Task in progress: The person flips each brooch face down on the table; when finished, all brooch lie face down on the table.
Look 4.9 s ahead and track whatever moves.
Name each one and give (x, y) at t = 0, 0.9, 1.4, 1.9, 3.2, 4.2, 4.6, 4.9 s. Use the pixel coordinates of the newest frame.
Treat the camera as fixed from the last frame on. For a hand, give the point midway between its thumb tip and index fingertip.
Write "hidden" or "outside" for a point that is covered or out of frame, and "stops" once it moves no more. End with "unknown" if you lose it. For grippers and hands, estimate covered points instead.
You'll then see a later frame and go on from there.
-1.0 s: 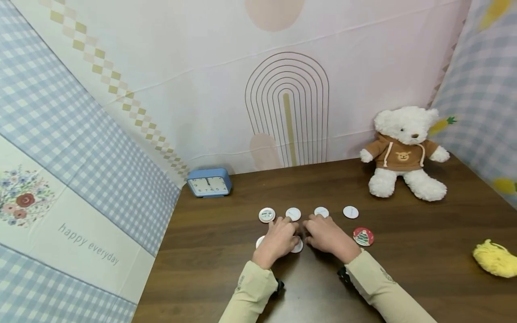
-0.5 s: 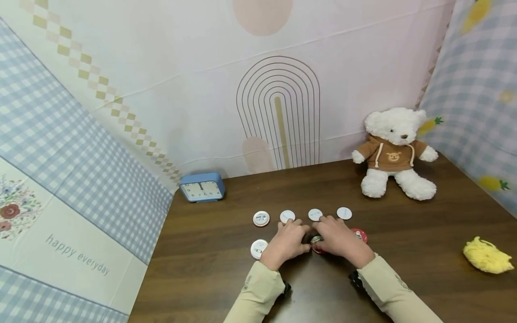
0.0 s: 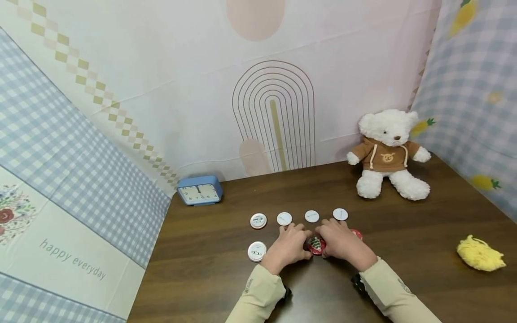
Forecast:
left hand: (312, 247) (311, 247) (307, 245) (310, 244) (335, 240) (360, 246) (355, 244) (355, 241)
right hand: (322, 248) (322, 248) (323, 242) (327, 240) (342, 238) (365, 243) (362, 242) (361, 241)

